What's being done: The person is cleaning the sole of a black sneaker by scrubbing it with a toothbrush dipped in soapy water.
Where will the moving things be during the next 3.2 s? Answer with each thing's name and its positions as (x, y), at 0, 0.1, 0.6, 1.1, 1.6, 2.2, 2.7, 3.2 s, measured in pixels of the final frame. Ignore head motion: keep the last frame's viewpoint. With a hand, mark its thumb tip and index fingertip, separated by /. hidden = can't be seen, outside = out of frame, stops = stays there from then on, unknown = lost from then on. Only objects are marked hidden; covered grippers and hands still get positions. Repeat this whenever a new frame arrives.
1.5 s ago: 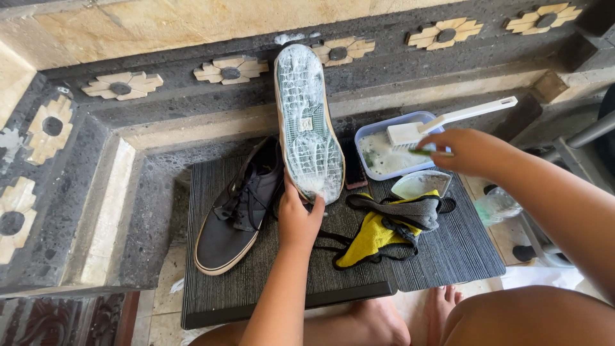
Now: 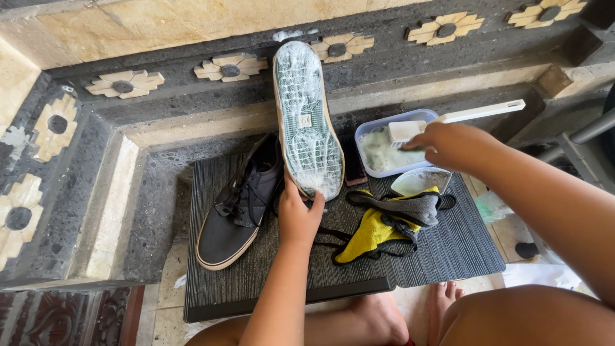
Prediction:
white and green toothbrush: (411, 148) (411, 146) (406, 155) (402, 141) (395, 135) (397, 143) (402, 144) (327, 89)
right hand: (427, 152)/(408, 147) (431, 148)/(414, 142) (423, 157)/(405, 151) (431, 153)/(409, 131) (414, 159)/(402, 129) (418, 172)/(404, 145) (425, 168)/(408, 142) (359, 121)/(337, 88)

